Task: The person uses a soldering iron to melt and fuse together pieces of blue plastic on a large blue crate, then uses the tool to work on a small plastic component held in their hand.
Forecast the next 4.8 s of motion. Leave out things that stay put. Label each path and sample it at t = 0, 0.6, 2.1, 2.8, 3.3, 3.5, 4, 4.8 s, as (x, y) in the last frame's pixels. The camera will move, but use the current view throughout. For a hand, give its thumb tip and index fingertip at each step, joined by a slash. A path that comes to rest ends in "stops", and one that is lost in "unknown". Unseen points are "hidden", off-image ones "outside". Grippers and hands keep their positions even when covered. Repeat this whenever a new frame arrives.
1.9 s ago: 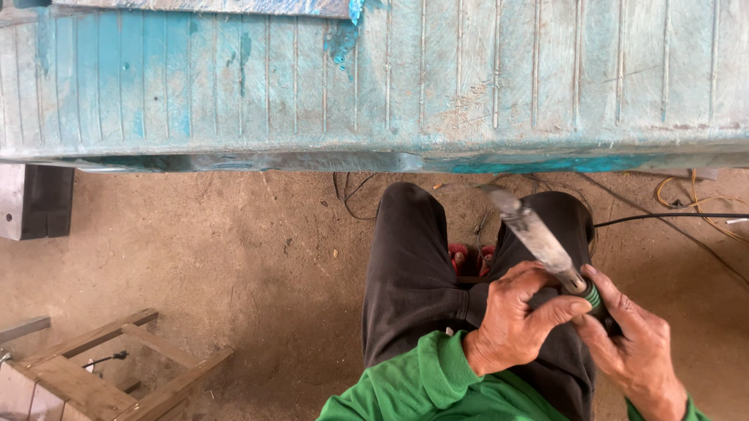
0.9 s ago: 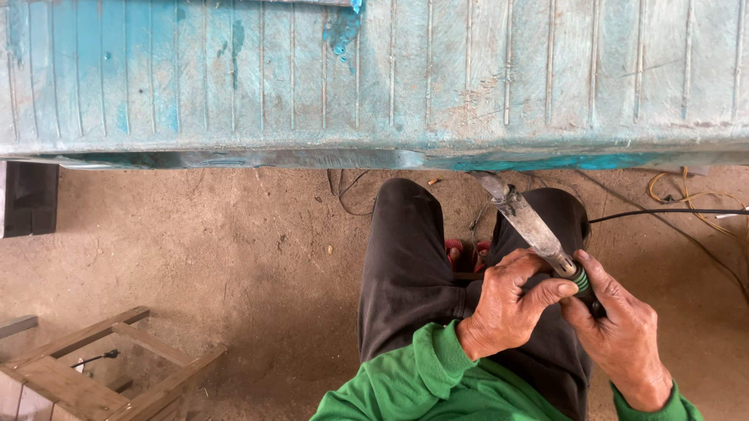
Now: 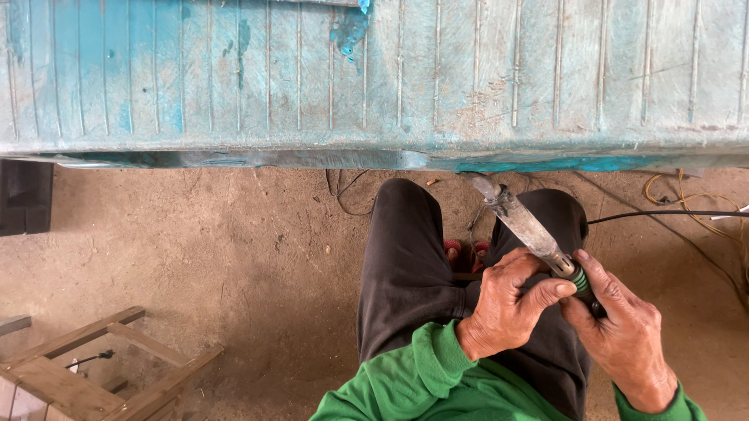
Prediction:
soldering iron with green and black handle: (544, 244) (542, 244) (621, 235) (664, 238) (660, 248) (645, 253) (625, 260) (636, 266)
left hand: (570, 287)/(564, 273) (565, 290)/(559, 273) (662, 284)/(650, 269) (721, 291)/(698, 273) (705, 300)/(675, 296) (693, 308)/(664, 305) (675, 313)/(643, 310) (690, 326)/(662, 326)
right hand: (564, 296)/(584, 254) (563, 299)/(584, 257) (636, 294)/(668, 248) (664, 297)/(700, 253) (657, 320)/(693, 274) (633, 332)/(674, 280) (626, 331)/(615, 286) (631, 339)/(634, 298)

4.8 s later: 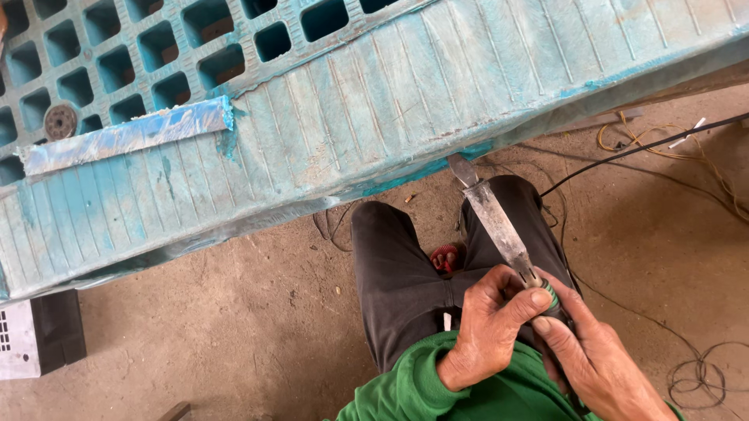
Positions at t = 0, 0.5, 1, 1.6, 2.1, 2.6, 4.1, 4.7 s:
soldering iron with green and black handle: (515, 253) (477, 267) (468, 273) (493, 272) (491, 254) (495, 251) (488, 235) (505, 243)
left hand: (540, 292)/(534, 297) (501, 308)/(485, 314) (492, 321)/(476, 322) (517, 316)/(507, 318) (514, 289)/(507, 292) (517, 285)/(505, 289) (508, 257)/(503, 257) (527, 273)/(520, 267)
right hand: (536, 313)/(540, 276) (503, 331)/(481, 317) (493, 337)/(464, 322) (509, 347)/(511, 295) (504, 314)/(511, 271) (510, 311)/(514, 265) (500, 280)/(496, 242) (525, 294)/(522, 248)

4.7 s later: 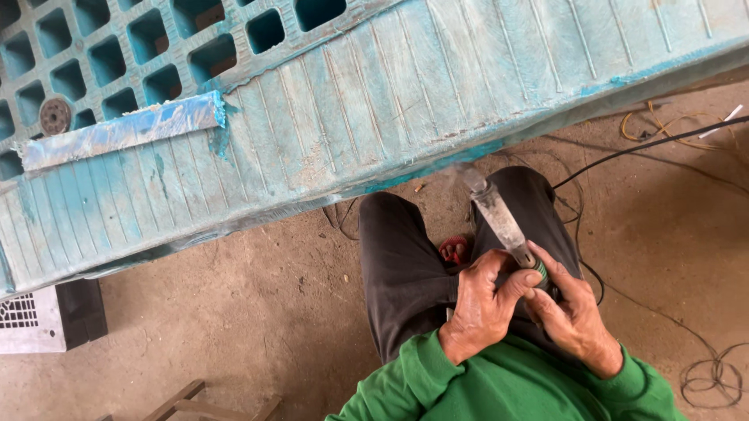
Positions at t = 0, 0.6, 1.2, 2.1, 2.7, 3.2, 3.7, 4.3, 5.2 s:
soldering iron with green and black handle: (513, 239) (514, 234) (553, 232) (572, 203) (596, 317) (556, 259) (510, 183) (520, 189) (491, 194)
small crumpled grey rag: hidden hidden hidden hidden hidden (421, 80) (421, 80) (397, 143) (359, 87)
left hand: (535, 273)/(528, 266) (537, 267)/(531, 261) (583, 273)/(588, 265) (610, 240)/(618, 236) (609, 375)/(602, 362) (551, 354)/(550, 325) (428, 206)/(426, 181) (393, 139)/(399, 128) (357, 83)/(363, 62)
right hand: (531, 292)/(531, 243) (535, 285)/(532, 237) (597, 291)/(603, 225) (640, 257)/(642, 197) (626, 371)/(619, 328) (577, 345)/(584, 305) (500, 246)/(503, 217) (507, 253)/(510, 217) (489, 265)/(479, 227)

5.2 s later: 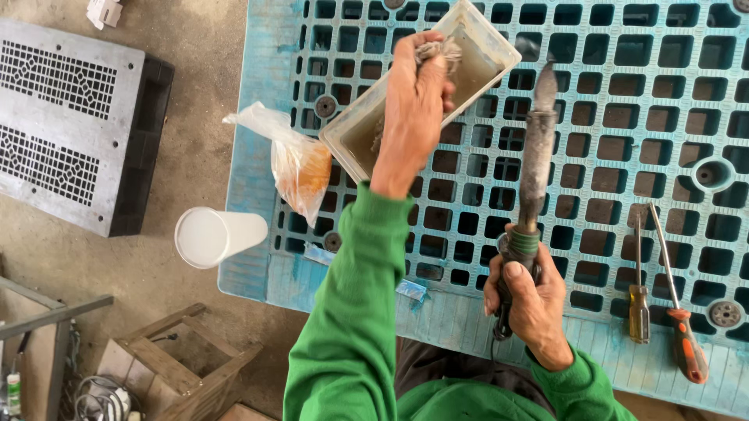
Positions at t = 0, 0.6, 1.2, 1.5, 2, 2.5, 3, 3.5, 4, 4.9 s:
soldering iron with green and black handle: (531, 196) (593, 219) (645, 293) (607, 291) (576, 299) (568, 295) (557, 300) (527, 284) (503, 252) (486, 253)
small crumpled grey rag: (439, 54) (519, 345) (451, 247) (480, 188) (446, 197) (395, 201) (346, 202) (425, 208) (388, 214) (414, 237)
left hand: (439, 49)/(447, 32) (516, 348)/(512, 310) (459, 254)/(448, 237) (487, 210)/(492, 192) (457, 207)/(463, 192) (405, 208)/(408, 189) (373, 200)/(364, 194) (437, 215)/(427, 210) (398, 217)/(397, 205) (420, 238)/(419, 226)
right hand: (515, 265)/(509, 229) (573, 334)/(566, 260) (565, 366)/(586, 295) (553, 362)/(569, 304) (538, 362)/(551, 315) (538, 358)/(551, 315) (541, 352)/(549, 312) (533, 339)/(549, 303) (516, 309)/(531, 267) (504, 308)/(519, 267)

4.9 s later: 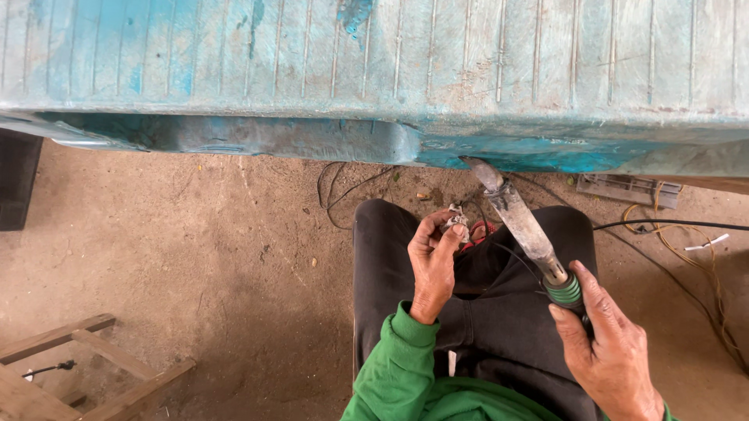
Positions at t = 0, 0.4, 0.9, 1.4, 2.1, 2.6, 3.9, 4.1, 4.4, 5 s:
soldering iron with green and black handle: (538, 248) (570, 250) (586, 256) (590, 250) (589, 249) (595, 253) (566, 253) (563, 256) (565, 257) (589, 262)
small crumpled grey rag: (455, 225) (462, 224) (474, 225) (473, 225) (479, 226) (478, 218) (471, 242) stops
left hand: (457, 227)/(456, 214) (464, 233)/(461, 223) (477, 233)/(473, 223) (476, 235)/(473, 222) (481, 239)/(478, 229) (488, 231)/(478, 217) (474, 249)/(467, 243) stops
right hand: (554, 308)/(577, 265) (588, 308)/(614, 263) (607, 317)/(630, 274) (618, 314)/(640, 267) (610, 309)/(636, 259) (624, 320)/(654, 267) (589, 308)/(615, 271) (584, 311)/(615, 271) (588, 307)/(617, 267) (622, 318)/(648, 278)

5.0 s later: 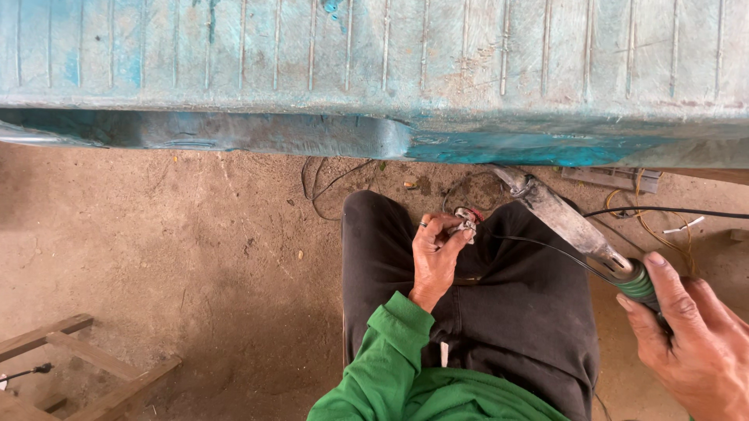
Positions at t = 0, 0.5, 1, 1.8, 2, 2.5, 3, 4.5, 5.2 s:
soldering iron with green and black handle: (591, 242) (583, 241) (540, 240) (543, 243) (543, 245) (567, 246) (576, 236) (578, 237) (570, 237)
small crumpled grey rag: (465, 222) (393, 175) (397, 148) (398, 149) (399, 149) (399, 147) (456, 188) (453, 207) (458, 208)
left hand: (470, 231)/(464, 227) (402, 193)/(392, 183) (401, 167)/(397, 151) (401, 166)/(395, 148) (402, 167)/(397, 149) (405, 163)/(400, 149) (459, 205)/(452, 191) (457, 226)/(450, 212) (460, 223)/(454, 214)
right hand: (625, 299)/(655, 257) (621, 303)/(648, 262) (558, 289)/(585, 253) (568, 307)/(589, 257) (566, 310)/(588, 258) (591, 315)/(617, 261) (598, 296)/(622, 249) (615, 287)/(637, 243) (602, 288)/(627, 244)

